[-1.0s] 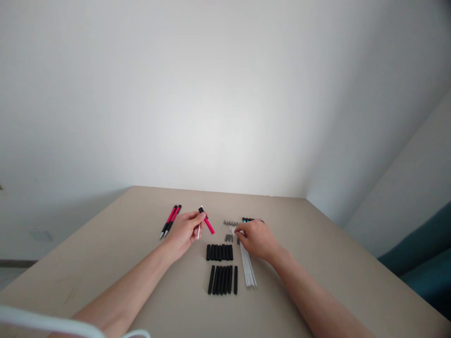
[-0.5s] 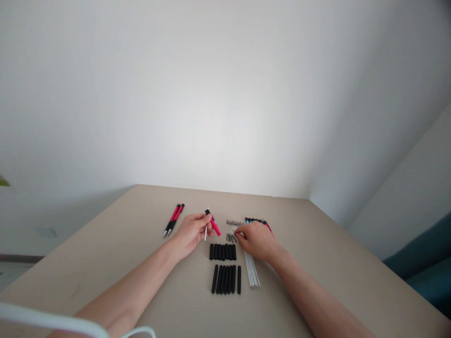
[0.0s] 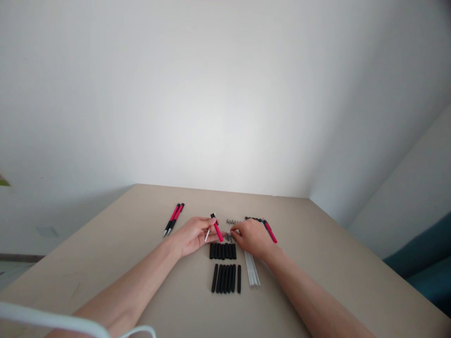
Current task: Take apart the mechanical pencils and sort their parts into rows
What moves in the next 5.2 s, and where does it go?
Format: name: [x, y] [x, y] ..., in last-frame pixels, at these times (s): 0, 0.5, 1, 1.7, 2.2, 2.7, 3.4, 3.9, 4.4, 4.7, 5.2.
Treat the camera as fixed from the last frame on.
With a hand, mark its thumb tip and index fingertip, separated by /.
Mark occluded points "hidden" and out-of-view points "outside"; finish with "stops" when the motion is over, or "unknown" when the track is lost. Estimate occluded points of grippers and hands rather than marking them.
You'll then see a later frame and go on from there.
small white plastic part: hidden hidden hidden [229, 219] [246, 217] [247, 223] [246, 222] hidden hidden hidden hidden
left hand: [216, 221]/[216, 225] [216, 221]/[216, 226] [216, 217]/[217, 220] [215, 216]/[216, 218] [213, 215]/[214, 217] [212, 216]/[214, 216] [212, 215]/[214, 217] [212, 221]/[214, 223] [214, 222]/[215, 226] stops
right hand: [233, 231]/[232, 233] [230, 231]/[231, 233] [229, 228]/[230, 227] [233, 219]/[232, 221] [252, 217]/[248, 219] [252, 224]/[244, 220] [252, 227]/[241, 217] [254, 237]/[245, 240] [250, 238]/[241, 241] [249, 238]/[239, 241] [248, 239]/[237, 242]

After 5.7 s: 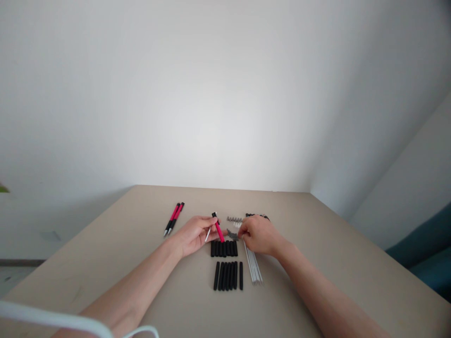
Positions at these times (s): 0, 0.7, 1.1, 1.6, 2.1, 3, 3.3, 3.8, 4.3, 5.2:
right hand: [248, 236]/[238, 239] [249, 236]/[238, 238] [243, 234]/[237, 234] [244, 235]/[241, 239] [241, 234]/[238, 236] [233, 235]/[231, 223] [238, 229]/[230, 224] [237, 230]/[230, 229] [236, 230]/[230, 230] [235, 231]/[230, 233]

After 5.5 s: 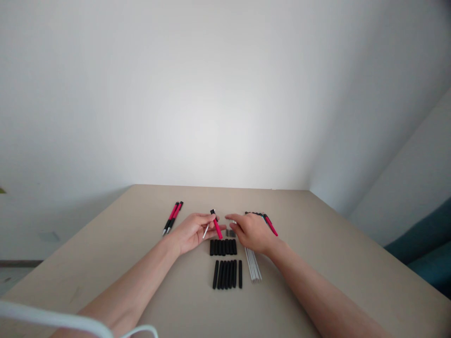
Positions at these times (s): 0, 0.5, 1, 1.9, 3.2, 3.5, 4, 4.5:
pink pencil barrel with black top: [216, 224] [220, 243] [219, 242] [215, 238] stops
thin white refill tube: [208, 224] [214, 236] [245, 210] [259, 257] [258, 261] stops
left hand: [216, 217]/[214, 223] [224, 231]/[221, 238] [222, 230]/[223, 238] [218, 226]/[217, 232] [219, 226]/[213, 235] [219, 225]/[218, 231] stops
right hand: [233, 223]/[226, 217] [228, 219]/[227, 225] [256, 196]/[257, 204] [262, 244]/[268, 246] [251, 230]/[241, 233] [252, 234]/[241, 237] stops

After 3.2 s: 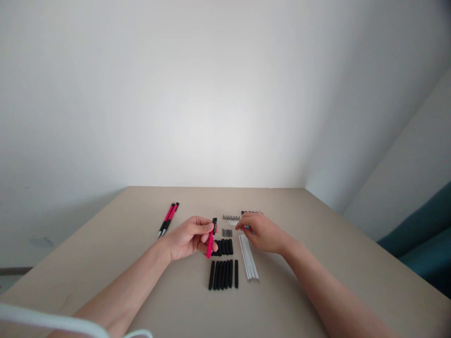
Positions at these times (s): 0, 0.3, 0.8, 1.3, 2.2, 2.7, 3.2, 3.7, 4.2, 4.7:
pink pencil barrel with black top: [211, 238] [211, 238] [212, 237] [212, 236] [212, 237] [212, 236] [212, 236] [212, 236] [210, 240] [218, 227]
left hand: [215, 226]/[209, 235] [214, 225]/[214, 231] [214, 225]/[214, 232] [214, 225]/[216, 231] [215, 225]/[214, 231] [215, 225]/[213, 231] [214, 225]/[210, 233] [215, 225]/[214, 232] [220, 229]/[216, 237] [217, 222]/[219, 235]
right hand: [247, 229]/[237, 232] [248, 233]/[237, 237] [248, 232]/[241, 238] [247, 233]/[240, 238] [250, 233]/[242, 239] [252, 232]/[243, 238] [252, 233]/[243, 239] [248, 230]/[240, 236] [225, 232]/[217, 225] [232, 215]/[232, 222]

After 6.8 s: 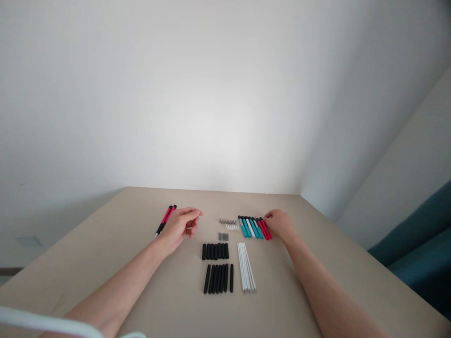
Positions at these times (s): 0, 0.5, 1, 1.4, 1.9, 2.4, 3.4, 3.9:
pink and black mechanical pencil: [163, 222] [169, 207] [163, 208] [176, 218] [214, 229] [217, 219] stops
silver cone pencil tip: hidden hidden hidden hidden [198, 235] [204, 220] [202, 219] [201, 218]
left hand: [200, 212]/[202, 215] [173, 216]/[170, 219] [171, 215]/[173, 215] [177, 217]/[177, 221] [213, 230]/[219, 230] [206, 221]/[205, 224] [205, 216]/[202, 232] [206, 219]/[205, 225]
right hand: [269, 219]/[265, 220] [265, 211]/[261, 213] [251, 211]/[246, 213] [249, 212]/[245, 214] [229, 225]/[222, 223] [236, 214]/[235, 226] [235, 215]/[231, 218] [234, 216]/[229, 218]

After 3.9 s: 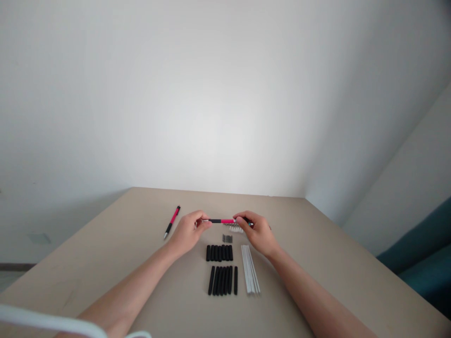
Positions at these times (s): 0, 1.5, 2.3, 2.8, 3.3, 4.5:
pink and black mechanical pencil: [222, 221] [207, 254] [188, 238] [188, 238] [187, 239] [216, 229]
silver cone pencil tip: [205, 220] [222, 239] [229, 213] [221, 220] [220, 221] hidden
left hand: [211, 221]/[209, 226] [225, 228]/[220, 245] [199, 203]/[200, 220] [201, 204]/[200, 220] [201, 204]/[200, 220] [219, 233]/[218, 230]
right hand: [238, 218]/[234, 220] [223, 238]/[219, 232] [232, 212]/[230, 212] [222, 220]/[220, 218] [222, 220]/[220, 219] [221, 221]/[225, 235]

